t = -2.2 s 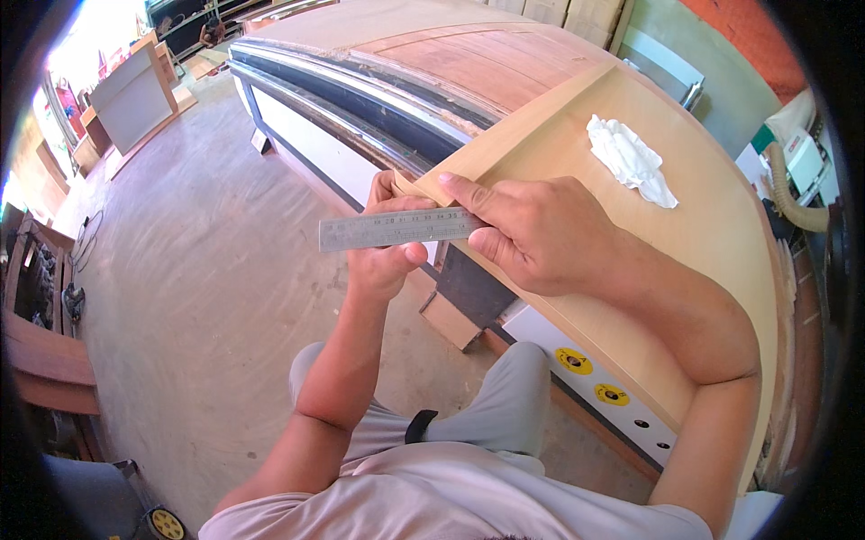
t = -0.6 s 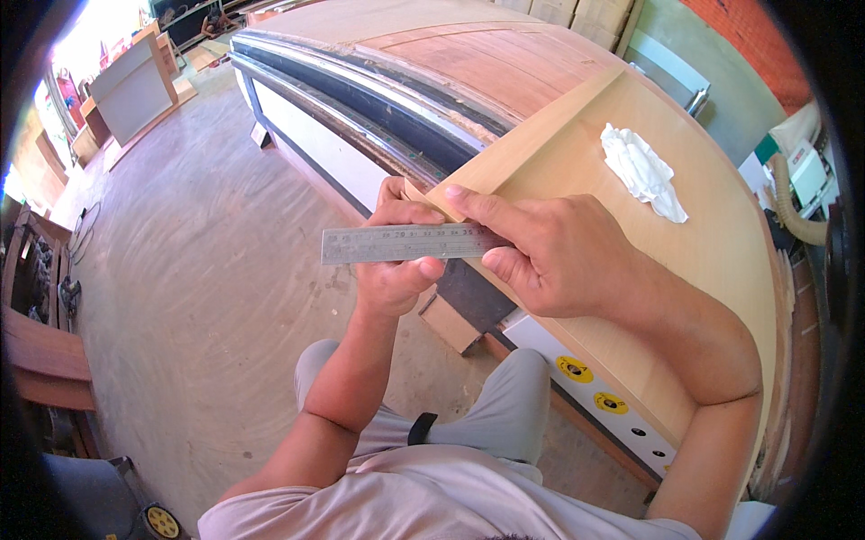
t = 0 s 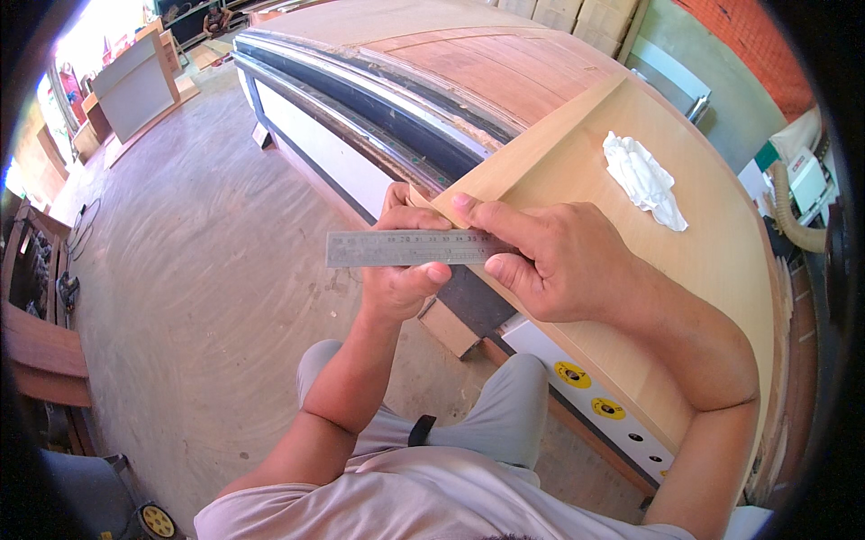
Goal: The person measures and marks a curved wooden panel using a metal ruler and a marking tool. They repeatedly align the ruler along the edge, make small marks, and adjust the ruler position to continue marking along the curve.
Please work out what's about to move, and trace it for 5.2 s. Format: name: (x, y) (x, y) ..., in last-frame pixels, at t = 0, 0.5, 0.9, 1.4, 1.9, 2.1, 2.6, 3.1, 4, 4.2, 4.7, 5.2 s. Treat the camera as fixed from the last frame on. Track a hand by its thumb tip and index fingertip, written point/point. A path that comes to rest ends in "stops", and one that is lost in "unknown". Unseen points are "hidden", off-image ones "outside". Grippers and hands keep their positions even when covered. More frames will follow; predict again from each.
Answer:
flat steel ruler: (414, 247) (418, 251) (428, 256) (432, 246) (444, 267) (450, 268) (435, 250) (435, 247) (429, 243) (422, 243) (426, 239) (425, 234)
left hand: (446, 277)/(438, 225) (430, 288)/(422, 219) (440, 299)/(435, 222) (439, 289)/(436, 223) (438, 311)/(409, 236) (429, 309)/(409, 253) (424, 274)/(404, 254) (427, 274)/(406, 256) (422, 263)/(401, 249) (422, 261)/(402, 247) (415, 259)/(398, 240) (418, 252)/(401, 238)
right hand: (504, 258)/(469, 206) (505, 257)/(469, 203) (501, 260)/(479, 196) (505, 255)/(477, 194) (515, 266)/(480, 194) (507, 273)/(482, 183) (499, 249)/(482, 172) (497, 240)/(472, 167) (490, 245)/(473, 174) unknown

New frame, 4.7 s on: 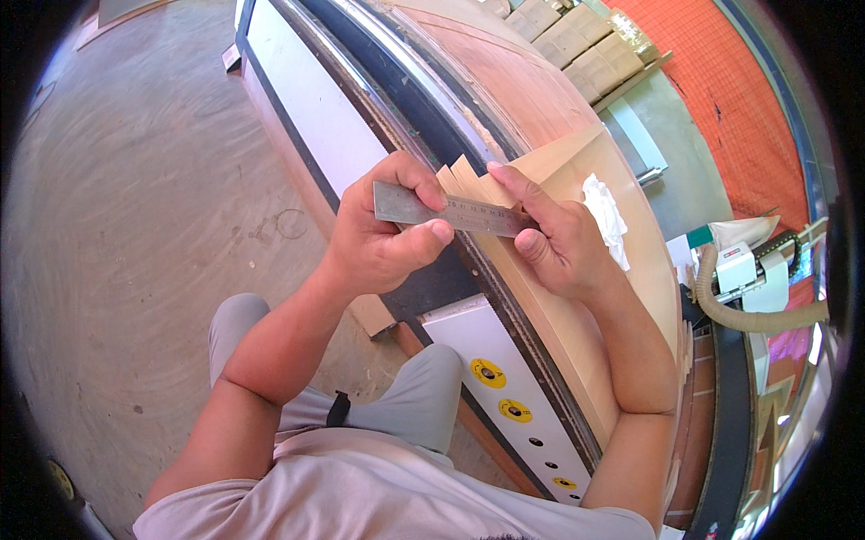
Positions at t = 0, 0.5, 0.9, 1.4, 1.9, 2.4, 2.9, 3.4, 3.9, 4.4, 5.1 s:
flat steel ruler: (451, 212) (451, 207) (450, 202) (452, 198) (453, 190) (455, 182) (459, 166) (511, 129) (461, 211) (460, 215) (459, 224)
left hand: (445, 228)/(424, 204) (445, 222)/(428, 203) (447, 216)/(428, 191) (444, 208)/(432, 191) (446, 202)/(434, 181) (447, 188)/(436, 170) (450, 163)/(447, 146) (431, 168)/(415, 126) (461, 244)/(446, 176) (459, 237)/(448, 193) (461, 250)/(449, 203)
right hand: (514, 235)/(499, 168) (513, 232)/(499, 167) (511, 227)/(500, 167) (510, 222)/(498, 168) (512, 219)/(500, 163) (510, 211)/(498, 169) (515, 200)/(499, 167) (560, 186)/(525, 137) (520, 235)/(504, 170) (521, 239)/(503, 171) (522, 247)/(506, 176)

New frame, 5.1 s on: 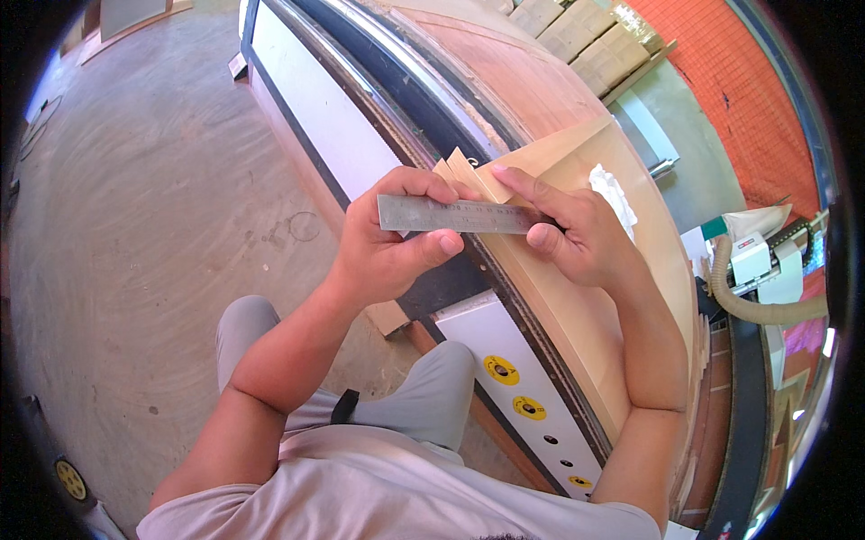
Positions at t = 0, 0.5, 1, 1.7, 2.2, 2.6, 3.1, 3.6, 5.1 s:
flat steel ruler: (458, 216) (456, 200) (460, 219) (453, 191) (455, 174) (526, 121) (534, 103) (525, 100) (537, 100)
left hand: (458, 241)/(447, 195) (457, 215)/(443, 184) (464, 241)/(448, 198) (456, 204)/(440, 172) (456, 179)/(440, 156) (449, 153)/(433, 111) (457, 131)/(453, 143) (448, 127)/(442, 142) (494, 212)/(488, 135)
right hand: (522, 237)/(505, 168) (520, 226)/(502, 165) (528, 239)/(503, 170) (517, 216)/(500, 162) (511, 203)/(499, 152) (560, 137)/(549, 117) (554, 144)/(571, 123) (548, 145)/(571, 123) (557, 144)/(576, 122)

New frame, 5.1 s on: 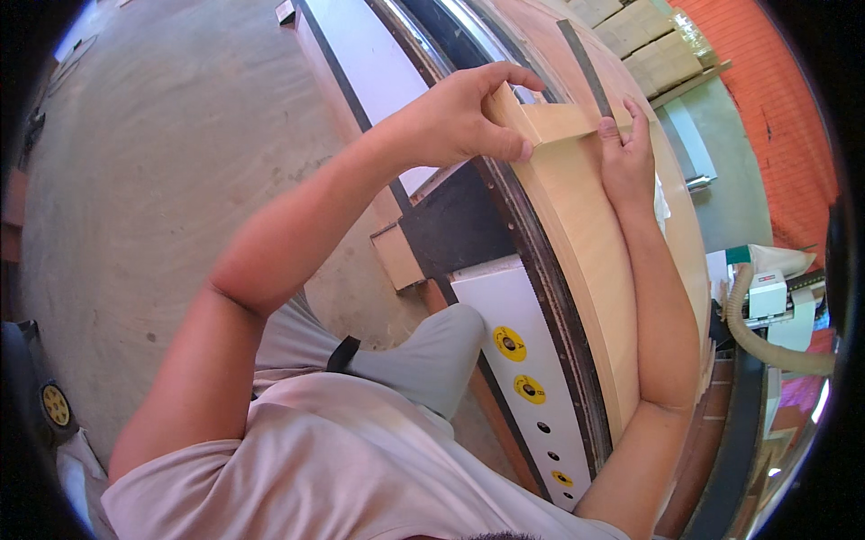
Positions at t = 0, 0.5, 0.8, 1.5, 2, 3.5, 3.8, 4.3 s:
flat steel ruler: (588, 72) (594, 72) (604, 77) (662, 119) (572, 258) (565, 245) (560, 247) (557, 237)
left hand: (533, 159)/(536, 88) (522, 103)/(515, 99) (537, 113)/(525, 117) (540, 114)/(527, 117) (538, 113)/(522, 113) (531, 132)/(537, 105) (539, 145)/(546, 104) (533, 134)/(536, 108)
right hand: (603, 116)/(624, 101) (607, 118)/(627, 105) (614, 124)/(627, 109) (625, 127)/(628, 136) (559, 166)/(566, 140) (560, 168)/(564, 137) (559, 160)/(561, 137) (558, 161)/(561, 134)

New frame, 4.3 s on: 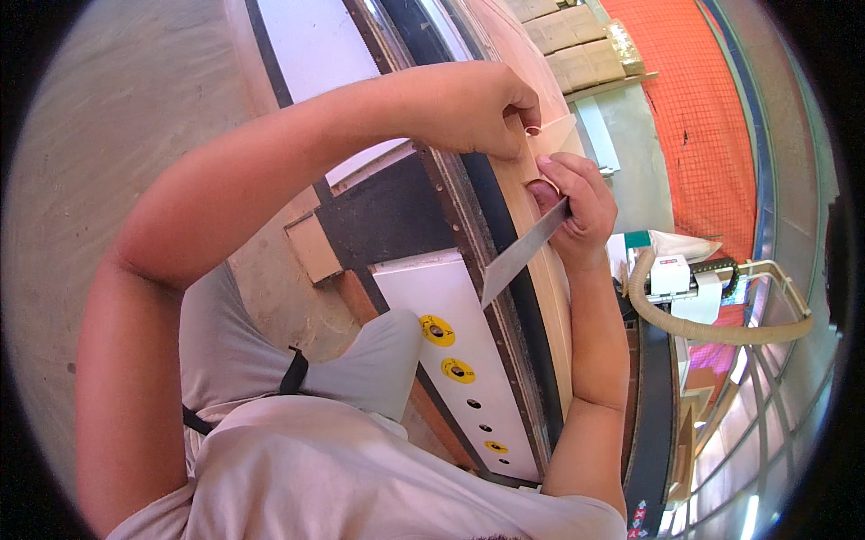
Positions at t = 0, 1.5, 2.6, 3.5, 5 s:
flat steel ruler: (524, 251) (507, 270) (534, 215) (509, 121) (483, 128)
left hand: (516, 157)/(515, 128) (505, 177)/(516, 136) (483, 169)/(505, 132) (511, 155)/(505, 150) (520, 158)/(521, 151)
right hand: (527, 180)/(542, 162) (524, 185)/(536, 164) (529, 179)/(542, 151) (572, 182)/(531, 128) (544, 170)/(516, 132)

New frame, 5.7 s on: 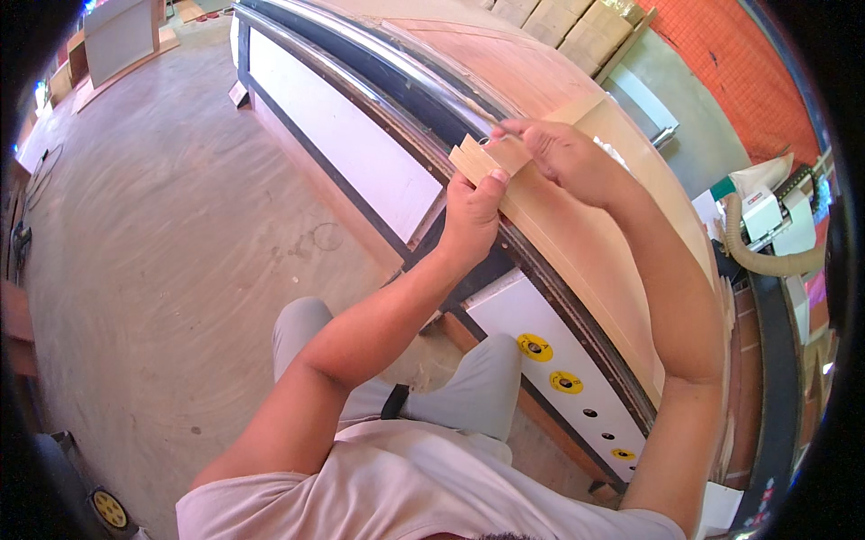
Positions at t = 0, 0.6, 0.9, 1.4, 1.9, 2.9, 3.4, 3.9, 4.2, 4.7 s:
flat steel ruler: (484, 121) (539, 128) (548, 142) (559, 153) (480, 203) (611, 191) (571, 257) (575, 210) (631, 156) (624, 102)
left hand: (497, 165)/(506, 152) (501, 175)/(500, 147) (475, 173)/(500, 153) (463, 155)/(475, 142) (477, 146)/(468, 150) (496, 148)/(483, 149) (501, 153)/(484, 154) (499, 159)/(488, 149) (499, 170)/(505, 126) (499, 184)/(504, 148)
right hand: (523, 122)/(495, 117) (584, 169)/(562, 151) (585, 187)/(574, 155) (571, 200)/(576, 163) (523, 188)/(515, 158) (522, 177)/(526, 156) (527, 181)/(530, 167) (528, 179)/(532, 166) (561, 153)/(557, 139) (568, 135)/(560, 133)

